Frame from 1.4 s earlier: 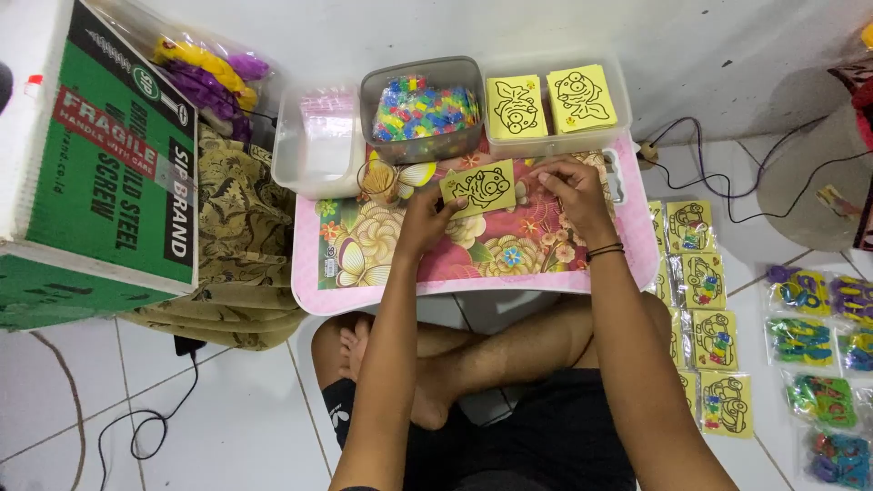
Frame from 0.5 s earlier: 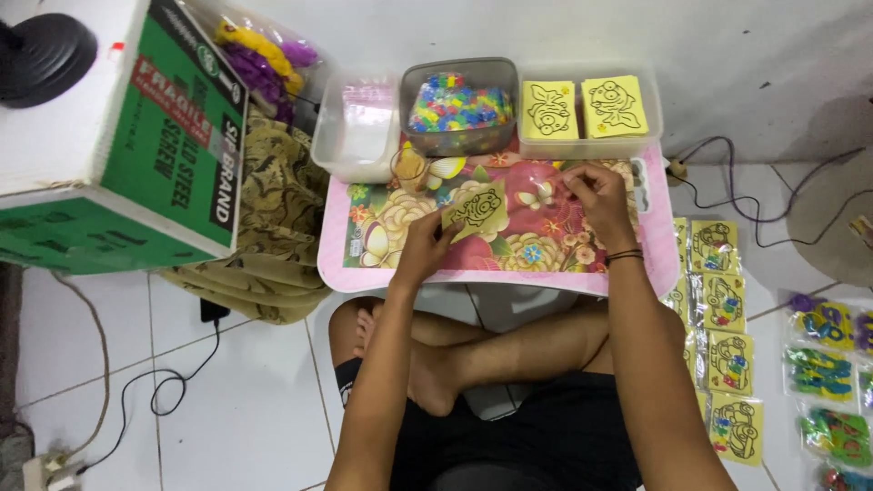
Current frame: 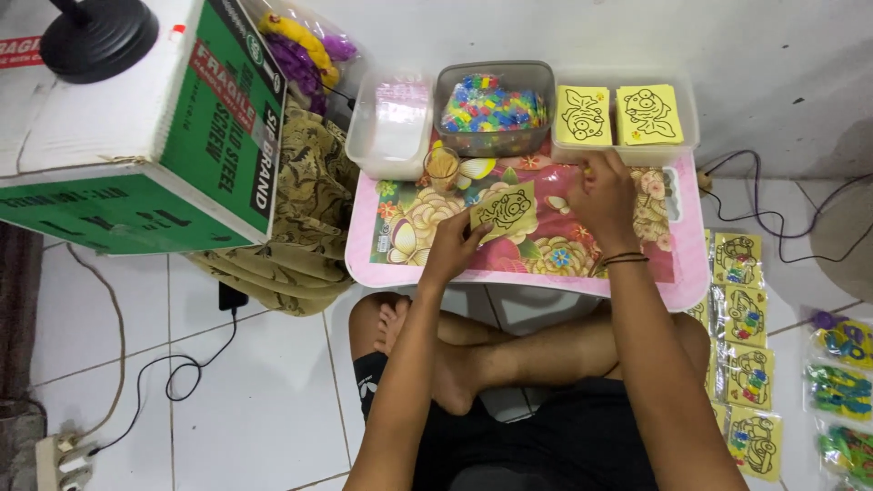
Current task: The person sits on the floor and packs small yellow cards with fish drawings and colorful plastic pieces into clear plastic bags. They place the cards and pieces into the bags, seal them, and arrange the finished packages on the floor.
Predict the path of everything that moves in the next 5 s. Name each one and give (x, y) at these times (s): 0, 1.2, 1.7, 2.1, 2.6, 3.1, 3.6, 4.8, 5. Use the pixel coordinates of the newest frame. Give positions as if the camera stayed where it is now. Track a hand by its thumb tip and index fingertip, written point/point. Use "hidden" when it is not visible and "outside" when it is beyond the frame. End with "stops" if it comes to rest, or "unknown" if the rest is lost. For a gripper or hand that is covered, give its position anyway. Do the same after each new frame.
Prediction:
wooden toothpick: hidden (454, 139) (513, 166) (557, 186) (547, 194) (538, 205) (535, 191) (533, 195) (534, 200)
right hand: (574, 172)/(573, 161) (460, 164)/(458, 160) (610, 177)/(613, 168) (567, 195)/(566, 186) (526, 208)/(531, 197) (517, 217)/(519, 205) (580, 177)/(526, 202) (522, 227)/(514, 215) (524, 235)/(513, 220)

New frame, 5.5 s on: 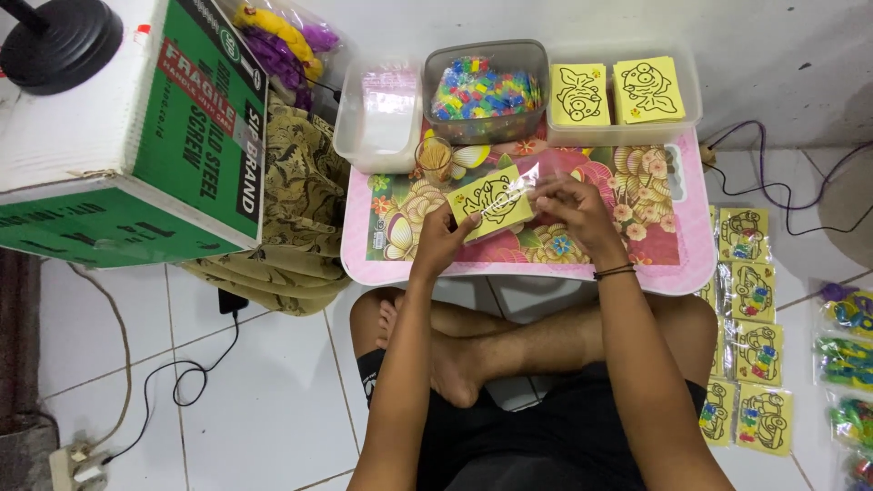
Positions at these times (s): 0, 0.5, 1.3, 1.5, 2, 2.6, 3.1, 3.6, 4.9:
small packet of colorful pieces: hidden hidden hidden hidden hidden hidden (502, 81) (585, 152) (499, 206)
right hand: (534, 201)/(530, 194) (548, 190)/(541, 190) (565, 182)/(556, 182) (574, 179)/(563, 177) (565, 141)/(562, 132) (482, 96)/(503, 129) (517, 81)/(511, 62) (589, 145)/(595, 128) (500, 205)/(506, 176)

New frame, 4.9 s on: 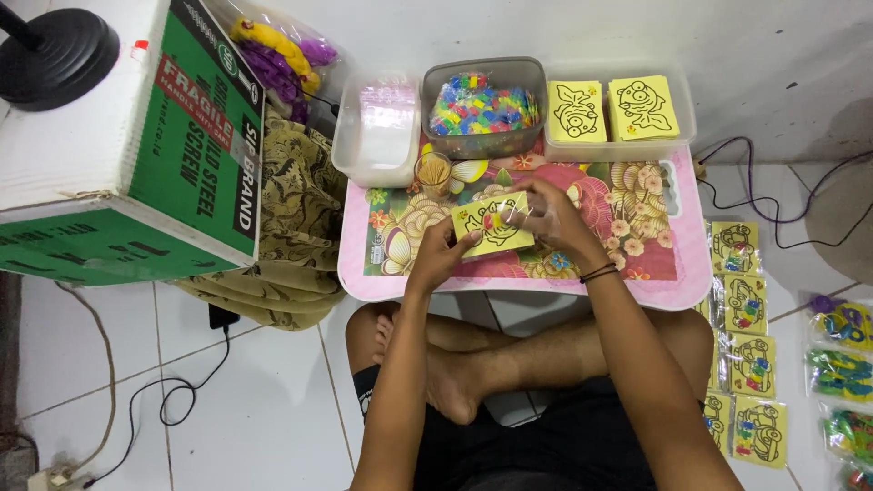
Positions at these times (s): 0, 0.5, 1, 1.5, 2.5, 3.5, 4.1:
small packet of colorful pieces: (499, 218) (496, 224) (492, 220) (486, 221) (481, 220) stops
right hand: (500, 218)/(506, 189) (513, 231)/(507, 214) (506, 221)/(508, 202) (506, 221)/(511, 214) (492, 224)/(506, 218) (491, 231)/(501, 218) (515, 204)/(521, 212)

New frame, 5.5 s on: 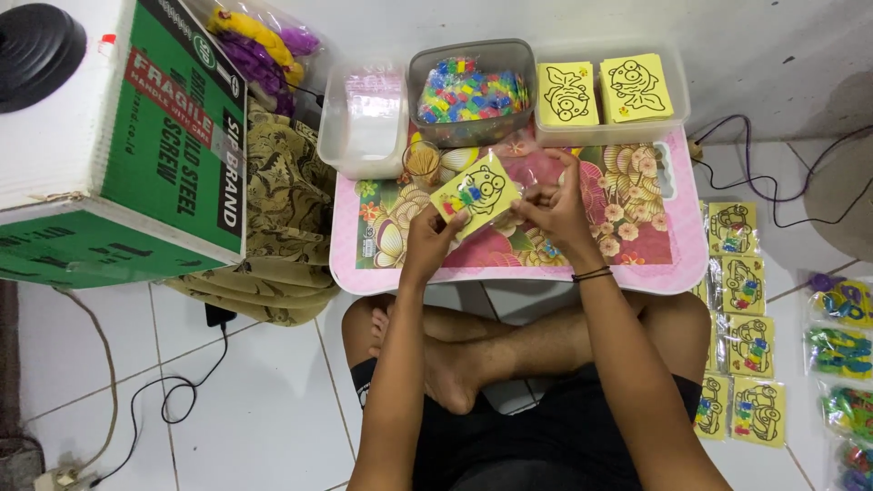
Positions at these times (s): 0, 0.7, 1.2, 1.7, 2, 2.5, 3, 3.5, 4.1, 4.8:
yellow fish card in clear plastic bag: (476, 195) (507, 226) (504, 232) (494, 230) (493, 228) (492, 221) (494, 227) (492, 228) stops
small packet of colorful pieces: (464, 199) (514, 237) (509, 243) (500, 241) (498, 239) (495, 234) (496, 239) (494, 240) stops
left hand: (469, 215)/(461, 218) (472, 220)/(459, 187) (469, 221)/(451, 182) (460, 215)/(458, 200) (462, 215)/(462, 196) stops
right hand: (513, 204)/(551, 149) (528, 191)/(553, 154) (524, 199)/(539, 167) (521, 203)/(530, 166) (518, 205)/(523, 179) (514, 211)/(528, 166) (506, 219)/(522, 169) (524, 202)/(524, 172) (522, 201)/(517, 179) (516, 206)/(515, 187)

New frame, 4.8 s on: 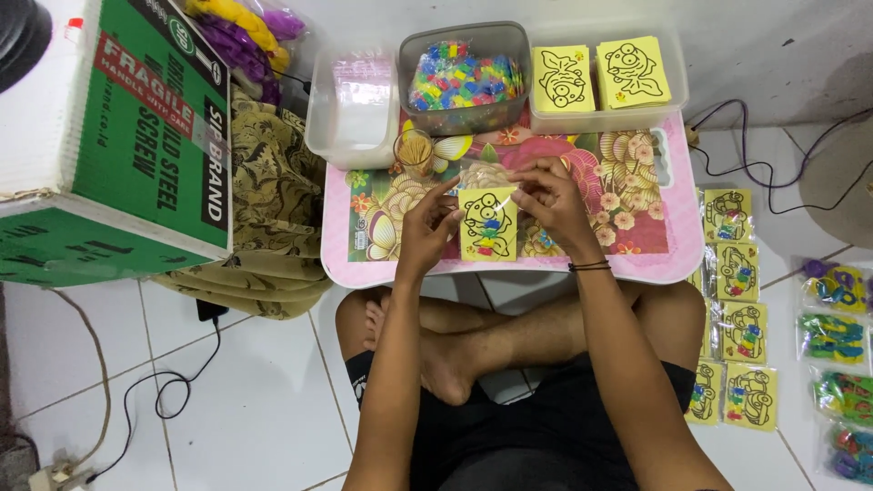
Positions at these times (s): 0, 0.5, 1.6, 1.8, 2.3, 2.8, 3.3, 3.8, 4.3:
left hand: (460, 213)/(456, 180) (460, 213)/(459, 182) (466, 215)/(458, 177) (466, 215)/(456, 176) (462, 214)/(462, 193) (462, 215)/(464, 188) (461, 212)/(457, 187) (460, 203)/(459, 178) (466, 211)/(462, 206)
right hand: (511, 194)/(510, 175) (521, 191)/(526, 155) (533, 181)/(530, 156) (525, 182)/(532, 153) (522, 183)/(527, 153) (538, 178)/(532, 159) (508, 197)/(507, 170) (520, 185)/(520, 182) (519, 181)/(518, 187)

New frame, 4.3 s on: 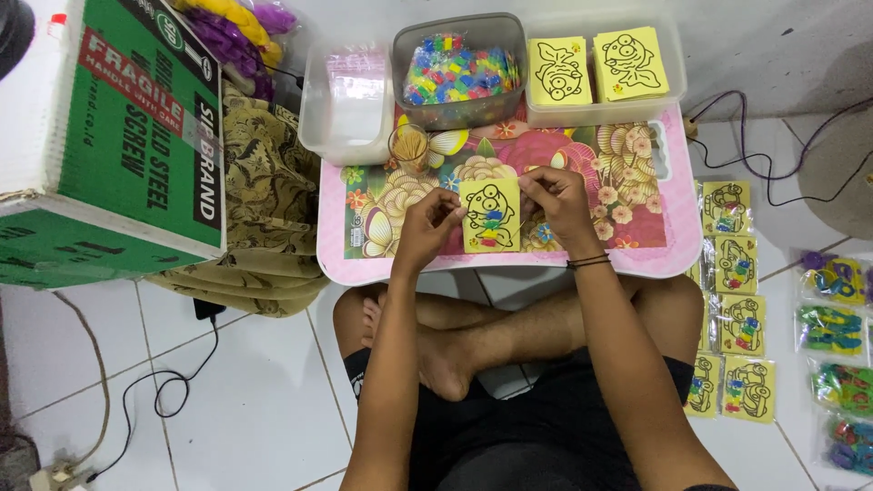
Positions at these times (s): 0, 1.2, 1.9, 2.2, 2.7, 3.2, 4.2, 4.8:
yellow fish card in clear plastic bag: (490, 214) (480, 205) (480, 201) (483, 203) (484, 204) (499, 191) (508, 186) (640, 184)
small packet of colorful pieces: (491, 228) (481, 219) (484, 214) (485, 215) (486, 216) (498, 204) (509, 200) (638, 197)
right hand: (518, 181)/(517, 187) (512, 196)/(509, 193) (511, 207)/(507, 185) (506, 208)/(507, 188) (508, 191)/(512, 191) (526, 176)/(523, 183) (537, 178)/(551, 158) (668, 182)/(681, 166)

